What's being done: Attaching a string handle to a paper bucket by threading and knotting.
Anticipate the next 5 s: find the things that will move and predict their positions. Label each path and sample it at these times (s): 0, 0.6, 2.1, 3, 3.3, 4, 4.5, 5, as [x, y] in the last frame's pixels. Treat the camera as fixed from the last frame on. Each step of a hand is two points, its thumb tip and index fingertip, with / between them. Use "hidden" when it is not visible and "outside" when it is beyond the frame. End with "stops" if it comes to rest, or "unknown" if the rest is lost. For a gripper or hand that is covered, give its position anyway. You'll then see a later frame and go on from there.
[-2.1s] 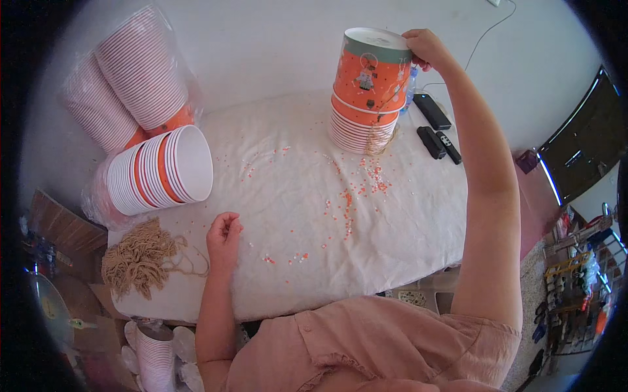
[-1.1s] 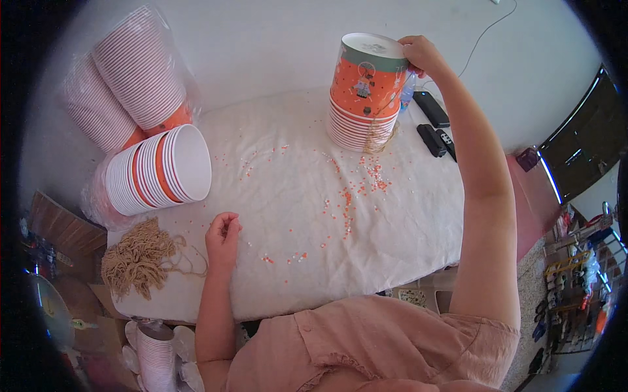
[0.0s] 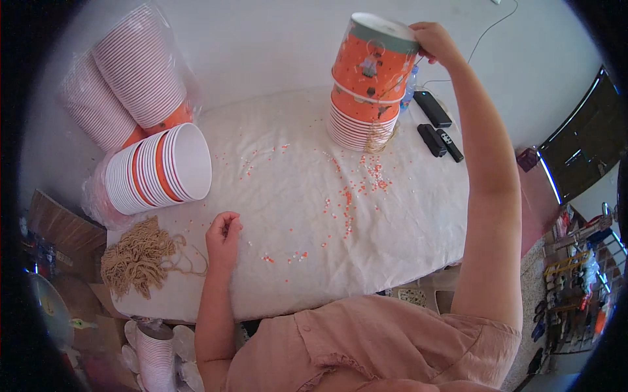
orange paper bucket with string handle: [377, 59] [394, 31] [372, 76] stops
left hand: [236, 221]/[237, 217] [238, 219]/[239, 216] [237, 220]/[238, 217] [237, 217]/[238, 215] [238, 218]/[238, 215] [318, 315]/[324, 307] outside outside
right hand: [415, 36]/[405, 35] [439, 9]/[429, 10] [410, 54]/[400, 55] [418, 75]/[421, 73] [361, 166]/[356, 156] [328, 203]/[322, 196] [326, 206]/[319, 199] [320, 209]/[311, 204]

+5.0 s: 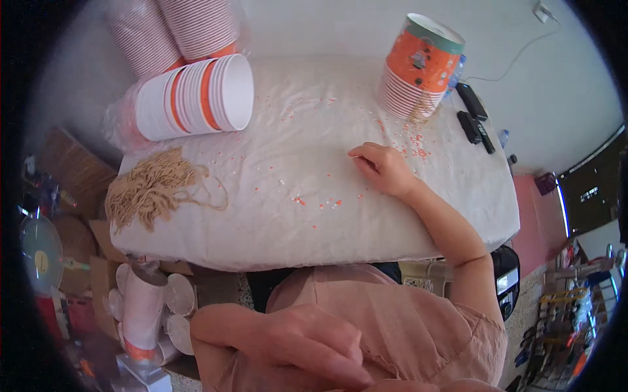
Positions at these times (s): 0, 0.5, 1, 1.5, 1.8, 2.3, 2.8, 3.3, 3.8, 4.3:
orange paper bucket: [235, 92] [235, 92] [241, 81] [246, 84] [287, 89] [344, 104] [326, 120] [329, 124] [320, 123] [306, 119]
left hand: outside/[338, 380] [245, 361]/[279, 368] [230, 144]/[225, 127] [229, 111]/[222, 91] [224, 116]/[220, 96] [257, 126]/[256, 108] [282, 137]/[279, 106] [284, 136]/[287, 116] [284, 137]/[286, 121] [293, 148]/[291, 130]
right hand: [361, 161]/[353, 155] [251, 127]/[251, 117] [237, 112]/[245, 113] [247, 119]/[255, 119] [324, 106]/[321, 103] [399, 111]/[391, 107] [387, 126]/[378, 126] [390, 113]/[378, 116] [375, 140]/[366, 138] [342, 156]/[338, 137]

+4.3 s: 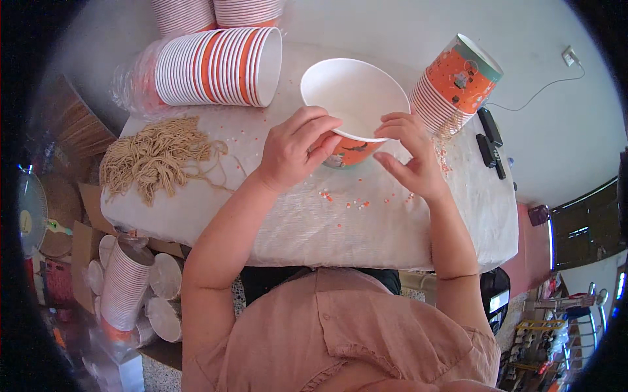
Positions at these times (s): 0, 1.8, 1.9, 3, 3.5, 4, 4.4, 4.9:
orange paper bucket: [353, 113] [358, 115] [359, 116] [368, 122] [358, 115] stops
left hand: [333, 140]/[337, 121] [328, 130]/[338, 117] [327, 129]/[337, 115] [325, 132]/[331, 106] [320, 127]/[331, 113] [323, 125]/[329, 107] [341, 149]/[343, 138] [339, 152]/[344, 142]
right hand: [380, 157]/[381, 138] [392, 151]/[400, 142] [393, 151]/[400, 141] [407, 152]/[414, 144] [397, 150]/[400, 139] [394, 143]/[397, 139] [385, 150]/[387, 146] [383, 149]/[386, 144]

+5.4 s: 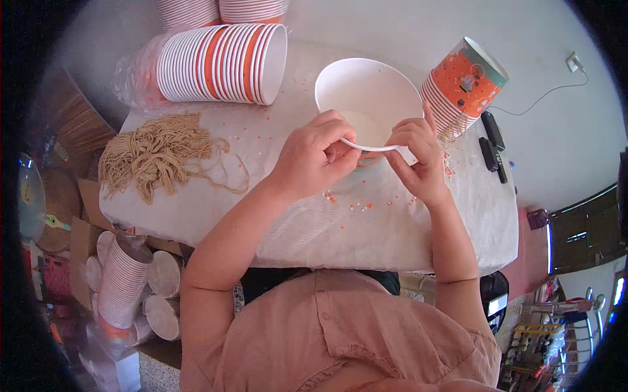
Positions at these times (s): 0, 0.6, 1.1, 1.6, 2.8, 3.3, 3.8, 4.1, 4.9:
left hand: [353, 153]/[347, 143] [350, 153]/[346, 143] [346, 152]/[345, 143] [348, 152]/[347, 143] [338, 148]/[345, 137] [340, 151]/[346, 141] [345, 146]/[346, 131] [347, 142]/[344, 125] [340, 140]/[336, 109]
right hand: [386, 152]/[391, 147] [385, 152]/[389, 148] [385, 152]/[389, 148] [385, 151]/[390, 148] [386, 151]/[391, 145] [386, 152]/[390, 146] [386, 148]/[391, 141] [385, 147]/[390, 140] [368, 143]/[369, 135]

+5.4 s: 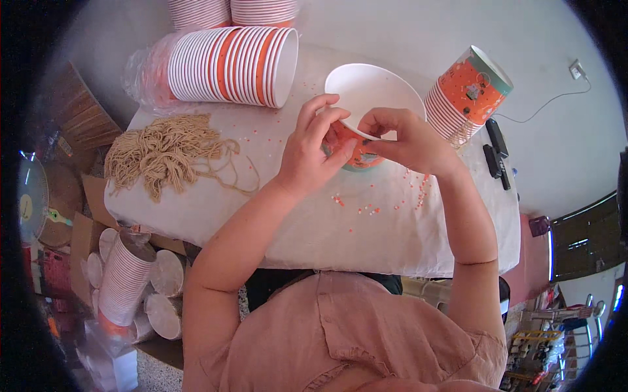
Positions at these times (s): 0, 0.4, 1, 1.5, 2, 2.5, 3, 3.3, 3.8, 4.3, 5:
piece of tan string: hidden hidden hidden [245, 164] [245, 164] [245, 164] [245, 164] [251, 176] [245, 148] [333, 153] [340, 150]
left hand: [350, 143]/[344, 116] [351, 143]/[344, 115] [333, 137]/[343, 118] [316, 128]/[309, 91] [309, 142]/[306, 119] [310, 145]/[308, 129] [228, 160]/[225, 158] [252, 173]/[244, 173] [284, 168]/[281, 164] [340, 163]/[337, 161] [342, 157]/[338, 155]
right hand: [368, 148]/[366, 139] [367, 149]/[364, 140] [367, 148]/[366, 140] [362, 148]/[369, 138] [360, 151]/[366, 140] [365, 156]/[373, 150] [365, 156]/[370, 150] [367, 156]/[369, 146] [362, 156]/[369, 152] [384, 142]/[388, 140] [387, 142]/[391, 143]

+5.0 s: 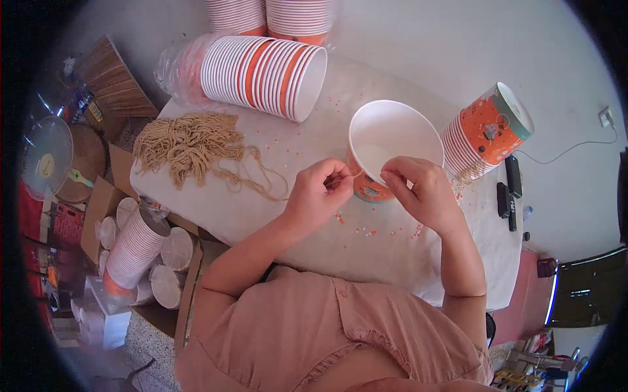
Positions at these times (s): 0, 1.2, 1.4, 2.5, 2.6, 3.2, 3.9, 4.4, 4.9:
piece of tan string: [339, 183] [333, 184] [358, 173] [392, 176] [394, 176] [392, 176] [370, 177] [386, 166] [374, 173]
left hand: [348, 181]/[344, 178] [356, 177]/[353, 174] [353, 177]/[350, 173] [299, 175]/[298, 169] [319, 186]/[319, 179] [316, 190]/[317, 185] [324, 193]/[335, 188] [337, 168]/[337, 164] [352, 158]/[353, 158]
right hand: [389, 176]/[394, 177] [372, 162]/[381, 167] [381, 156]/[392, 163] [517, 172]/[509, 179] [517, 173]/[509, 181] [469, 207]/[470, 202] [396, 176]/[392, 170] [405, 159]/[401, 158] [385, 162]/[381, 161]

